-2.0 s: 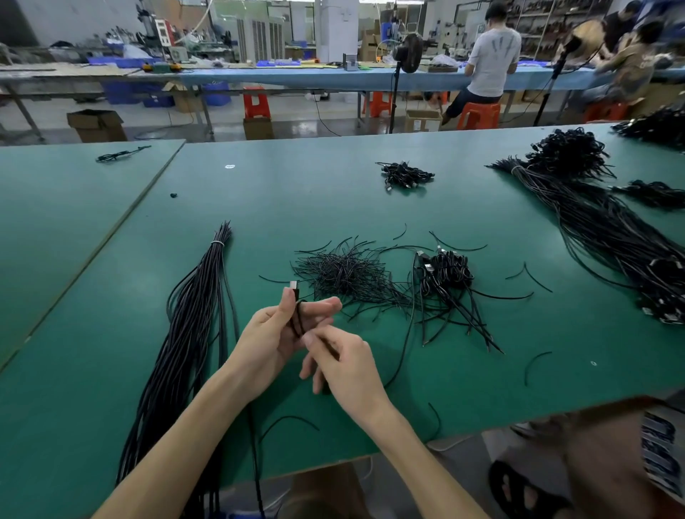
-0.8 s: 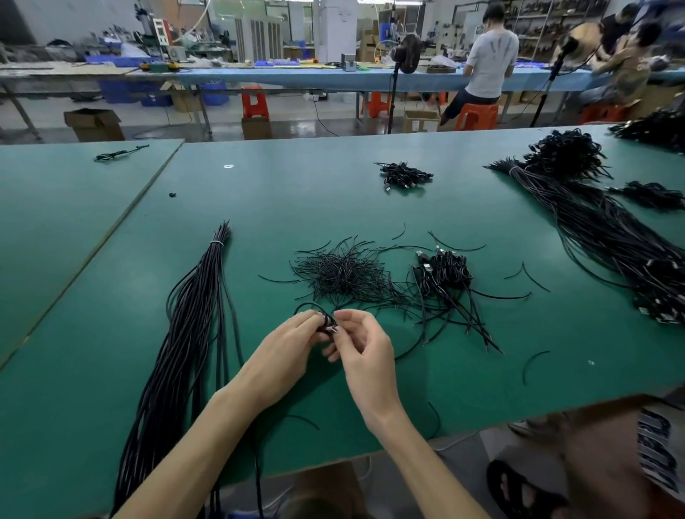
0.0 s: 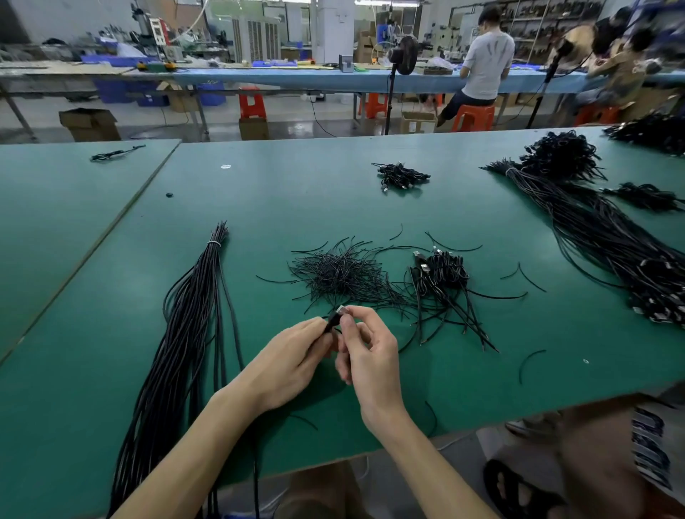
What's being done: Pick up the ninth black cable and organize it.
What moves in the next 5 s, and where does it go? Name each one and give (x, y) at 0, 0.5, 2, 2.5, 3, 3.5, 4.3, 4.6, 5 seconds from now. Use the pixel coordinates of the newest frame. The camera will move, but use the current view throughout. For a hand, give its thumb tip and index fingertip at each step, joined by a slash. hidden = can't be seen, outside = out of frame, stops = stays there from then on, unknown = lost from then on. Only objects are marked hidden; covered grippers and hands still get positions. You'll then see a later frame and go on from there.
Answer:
black USB cable: (333, 322) (313, 308) (267, 309) (303, 314) (307, 320) (291, 304) (305, 314) (301, 316) (307, 314)
left hand: (331, 332)/(324, 349) (307, 307)/(318, 307) (248, 287)/(242, 291) (298, 305)/(287, 325) (307, 308)/(317, 332) (277, 292)/(282, 309) (304, 304)/(321, 306) (295, 299)/(319, 309) (295, 301)/(302, 318)
right hand: (345, 316)/(336, 319) (324, 326)/(316, 329) (324, 332)/(316, 346) (298, 352)/(313, 294) (326, 345)/(318, 297) (309, 340)/(311, 338) (314, 333)/(311, 321) (313, 329)/(322, 325) (305, 339)/(317, 301)

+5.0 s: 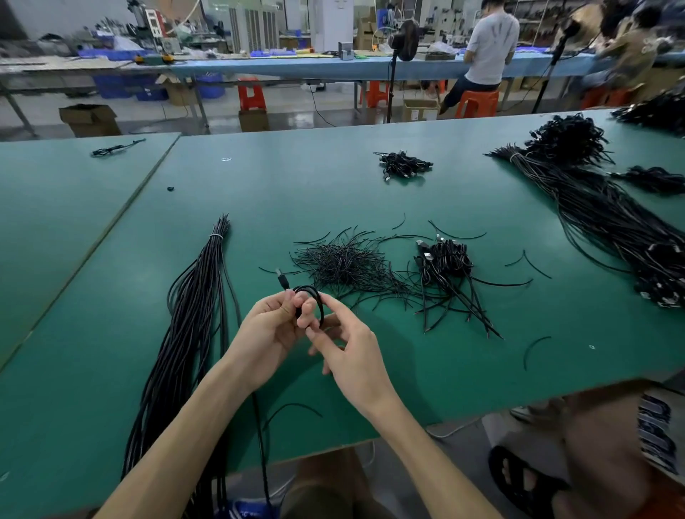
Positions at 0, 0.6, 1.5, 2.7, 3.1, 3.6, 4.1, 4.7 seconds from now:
black USB cable: (309, 303) (312, 304) (314, 308) (308, 311) (312, 312) (330, 298) (324, 303) (337, 298)
black twist tie: hidden hidden hidden hidden hidden hidden (335, 273) (302, 294)
left hand: (297, 290)/(305, 307) (306, 294)/(314, 292) (312, 306)/(320, 301) (310, 305)/(315, 311) (313, 308)/(321, 312) (319, 267)/(322, 269) (335, 270)/(334, 271) (296, 273)/(293, 279)
right hand: (309, 328)/(319, 290) (320, 323)/(324, 289) (310, 321)/(314, 302) (317, 320)/(309, 336) (320, 318)/(312, 339) (337, 309)/(323, 325) (333, 312)/(318, 327) (342, 307)/(326, 322)

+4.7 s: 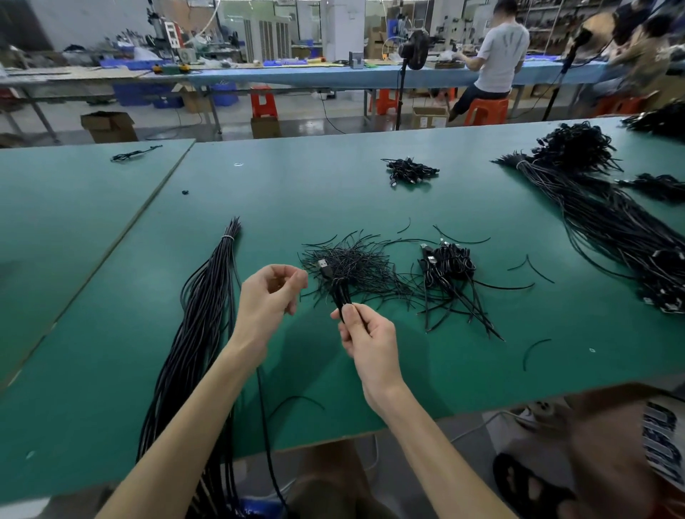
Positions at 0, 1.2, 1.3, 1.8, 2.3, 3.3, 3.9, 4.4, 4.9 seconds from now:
black USB cable: (341, 296) (318, 307) (316, 309) (313, 314) (307, 315) (309, 312) (316, 311) (324, 309) (323, 310)
black twist tie: (308, 292) (325, 319) (325, 321) (322, 329) (315, 326) (314, 325) (321, 324) (327, 325) (327, 322)
left hand: (303, 272)/(300, 278) (327, 314)/(334, 304) (329, 316)/(333, 303) (323, 330)/(325, 308) (306, 323)/(313, 321) (304, 324)/(297, 331) (316, 326)/(306, 334) (328, 334)/(320, 324) (316, 330)/(313, 319)
right hand: (346, 305)/(331, 319) (331, 317)/(315, 328) (331, 317)/(313, 325) (326, 316)/(318, 336) (321, 316)/(313, 332) (318, 325)/(309, 328) (326, 313)/(333, 345) (335, 306)/(330, 337) (337, 307)/(335, 342)

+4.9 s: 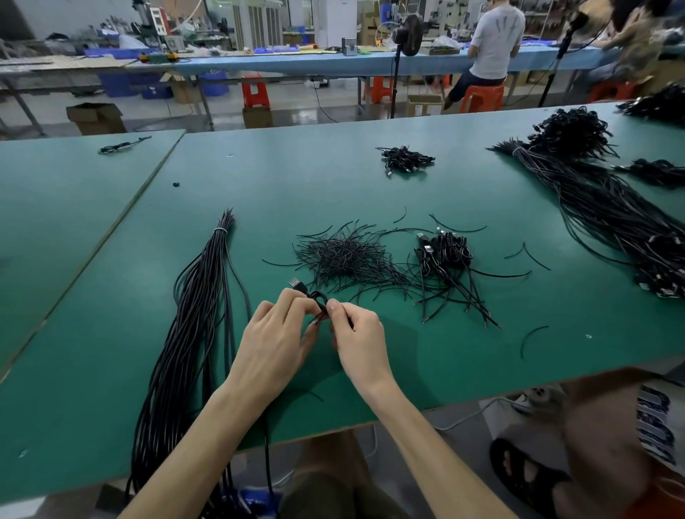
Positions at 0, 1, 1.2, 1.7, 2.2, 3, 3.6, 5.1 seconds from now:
black USB cable: (319, 302) (314, 298) (313, 297) (319, 302) (316, 322) (319, 305) (323, 305) (325, 315)
left hand: (312, 322)/(308, 311) (315, 310)/(306, 318) (312, 305)/(307, 319) (313, 305)/(314, 323) (318, 315)/(317, 328) (310, 300)/(308, 319) (314, 306)/(312, 325) (319, 314)/(307, 336)
right hand: (333, 298)/(331, 334) (328, 303)/(315, 319) (323, 305)/(317, 304) (319, 314)/(318, 297) (337, 319)/(313, 312) (317, 317)/(326, 306) (324, 315)/(330, 298) (319, 313)/(328, 299)

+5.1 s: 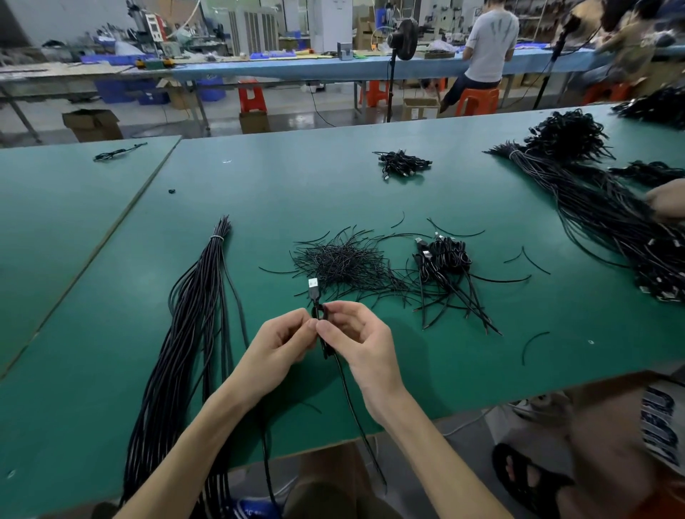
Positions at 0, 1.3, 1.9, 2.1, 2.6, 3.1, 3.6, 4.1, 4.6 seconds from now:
black USB cable: (323, 324) (306, 320) (328, 328) (331, 330) (325, 327) (314, 348) (320, 335) (343, 312) (330, 325)
black twist tie: (320, 322) (303, 317) (324, 327) (327, 327) (321, 324) (320, 323) (318, 323) (340, 308) (328, 322)
left hand: (317, 323)/(305, 346) (296, 305)/(290, 332) (316, 318)/(312, 347) (322, 322)/(317, 351) (314, 315)/(309, 345) (309, 311)/(303, 342) (310, 311)/(302, 341) (302, 307)/(322, 324) (321, 326)/(331, 311)
right hand: (317, 322)/(326, 307) (322, 332)/(316, 340) (328, 337)/(328, 332) (341, 323)/(329, 309) (314, 322)/(324, 302) (317, 328)/(311, 339) (315, 343)/(334, 322) (350, 321)/(346, 315) (338, 335)/(332, 332)

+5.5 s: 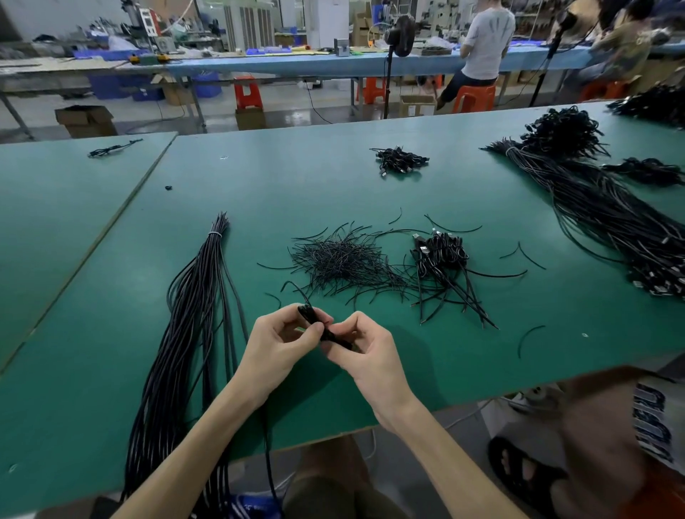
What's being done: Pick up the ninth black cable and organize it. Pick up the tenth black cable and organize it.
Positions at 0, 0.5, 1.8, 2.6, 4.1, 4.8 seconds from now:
black USB cable: (325, 330) (333, 331) (338, 330) (378, 243) (444, 252) (444, 252)
black twist tie: (325, 331) (333, 332) (335, 328) (377, 245) hidden hidden
left hand: (322, 326)/(330, 321) (328, 323)/(321, 336) (307, 331)/(325, 304) (383, 240)/(379, 258) (211, 287)/(208, 300) (247, 307)/(239, 319)
right hand: (320, 344)/(332, 340) (326, 336)/(337, 337) (325, 336)/(334, 322) (334, 334)/(330, 321) (331, 341)/(322, 334) (332, 339)/(325, 334)

